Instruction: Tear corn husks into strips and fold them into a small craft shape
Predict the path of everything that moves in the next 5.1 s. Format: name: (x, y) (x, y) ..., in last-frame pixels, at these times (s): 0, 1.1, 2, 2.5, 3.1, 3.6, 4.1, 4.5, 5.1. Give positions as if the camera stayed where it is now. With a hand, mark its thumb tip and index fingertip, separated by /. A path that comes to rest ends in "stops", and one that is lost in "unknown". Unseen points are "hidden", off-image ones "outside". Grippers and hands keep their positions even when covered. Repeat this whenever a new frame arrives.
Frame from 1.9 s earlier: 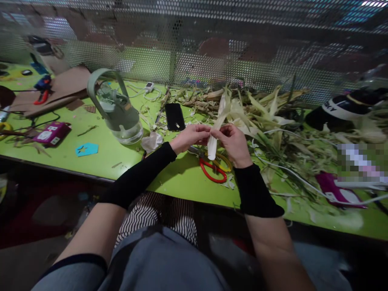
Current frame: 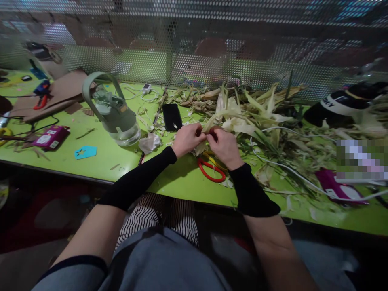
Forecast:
pale corn husk strip: (206, 129) (205, 129) (212, 135) (212, 135) (199, 117) (196, 117) (194, 118) (186, 115) (171, 115)
left hand: (202, 134)/(201, 136) (207, 133)/(203, 134) (209, 136)/(209, 137) (211, 138)/(209, 137) (202, 121)/(202, 122) (194, 105)/(197, 105) (189, 101)/(193, 101) (182, 95)/(186, 97) (177, 119)/(174, 121)

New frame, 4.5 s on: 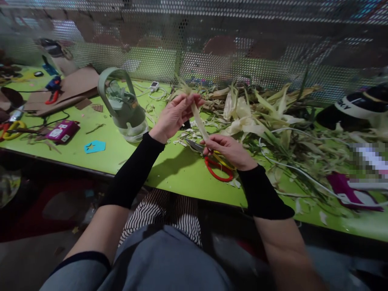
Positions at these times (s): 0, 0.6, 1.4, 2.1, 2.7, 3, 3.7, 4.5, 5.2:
pale corn husk strip: (196, 113) (180, 114) (183, 128) (183, 124) (188, 127) (193, 126) (191, 127) (191, 128) (186, 128)
left hand: (193, 94)/(196, 96) (186, 117)/(184, 119) (188, 121)/(182, 124) (190, 117)/(189, 120) (194, 123)/(190, 125) (194, 125)/(193, 128) (196, 121)/(191, 126) (191, 127)/(196, 126) (187, 125)/(188, 124)
right hand: (204, 141)/(201, 145) (256, 136)/(259, 138) (205, 136)/(205, 138) (205, 93)/(211, 98) (187, 122)/(194, 129) (189, 121)/(194, 128) (189, 124)/(193, 129) (187, 124)/(198, 127) (189, 126)/(191, 127)

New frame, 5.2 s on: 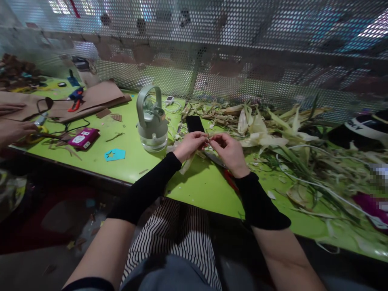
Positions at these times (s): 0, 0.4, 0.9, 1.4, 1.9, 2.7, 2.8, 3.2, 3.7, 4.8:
pale corn husk strip: (205, 141) (209, 144) (199, 147) (210, 141) (196, 154) (193, 158) (193, 158) (193, 158) (194, 156) (204, 148)
left hand: (206, 138)/(208, 137) (214, 138)/(212, 141) (212, 133)/(210, 136) (209, 143)/(209, 143) (210, 130)/(206, 132) (216, 142)/(213, 140) (216, 143)/(213, 140) (220, 140)/(212, 140) (214, 137)/(208, 136) (207, 138)/(208, 137)
right hand: (210, 140)/(210, 140) (211, 140)/(211, 142) (211, 137)/(211, 143) (212, 138)/(213, 142) (207, 139)/(207, 142) (214, 135)/(218, 140) (213, 136)/(217, 141) (220, 131)/(216, 131) (213, 138)/(215, 140) (208, 138)/(209, 141)

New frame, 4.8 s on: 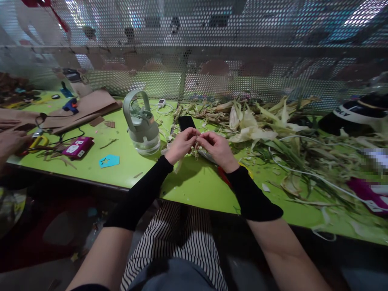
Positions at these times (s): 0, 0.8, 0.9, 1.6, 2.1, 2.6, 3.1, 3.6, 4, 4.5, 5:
pale corn husk strip: (195, 147) (190, 149) (190, 149) (190, 148) (189, 145) (192, 152) stops
left hand: (198, 136)/(199, 136) (202, 137)/(200, 136) (202, 138)/(200, 137) (201, 134)/(198, 134) (193, 127)/(191, 129) (198, 126)/(195, 135) (195, 123)/(194, 132) (201, 128)/(198, 135) (207, 141)/(204, 140) (206, 141)/(204, 142) (208, 136)/(201, 138)
right hand: (198, 136)/(200, 139) (200, 138)/(203, 139) (201, 139)/(203, 140) (202, 136)/(200, 138) (198, 139)/(201, 142) (207, 131)/(210, 137) (201, 144)/(200, 144) (205, 140)/(203, 140) (206, 137)/(210, 134) (204, 138)/(211, 134) (203, 134)/(203, 135)

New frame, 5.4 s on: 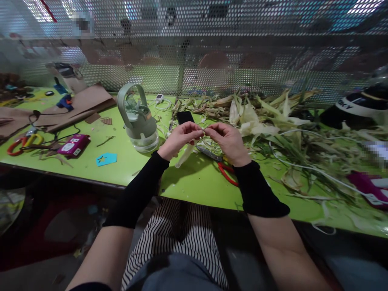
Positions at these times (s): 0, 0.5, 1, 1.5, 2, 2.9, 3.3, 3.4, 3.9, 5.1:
pale corn husk strip: (189, 149) (188, 147) (196, 149) (200, 151) (202, 148) (201, 146) (201, 149) (200, 148) (196, 149) (185, 149)
left hand: (203, 131)/(199, 131) (202, 131)/(197, 129) (198, 132)/(203, 123) (201, 130)/(201, 131) (200, 128)/(198, 131) (204, 138)/(206, 132) (206, 133)/(205, 136) (204, 134)/(203, 134) (198, 137)/(203, 130) (198, 124)/(197, 123)
right hand: (202, 129)/(204, 133) (201, 135)/(202, 132) (199, 133)/(201, 128) (203, 130)/(206, 131) (206, 128)/(208, 130) (211, 120)/(215, 125) (204, 127)/(209, 129) (206, 126)/(211, 127) (199, 126)/(205, 132) unknown

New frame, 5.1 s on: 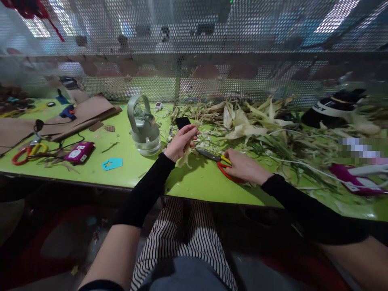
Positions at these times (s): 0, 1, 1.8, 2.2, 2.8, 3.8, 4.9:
pale corn husk strip: (187, 151) (189, 146) (193, 145) (193, 145) (190, 147) (188, 147) (186, 146)

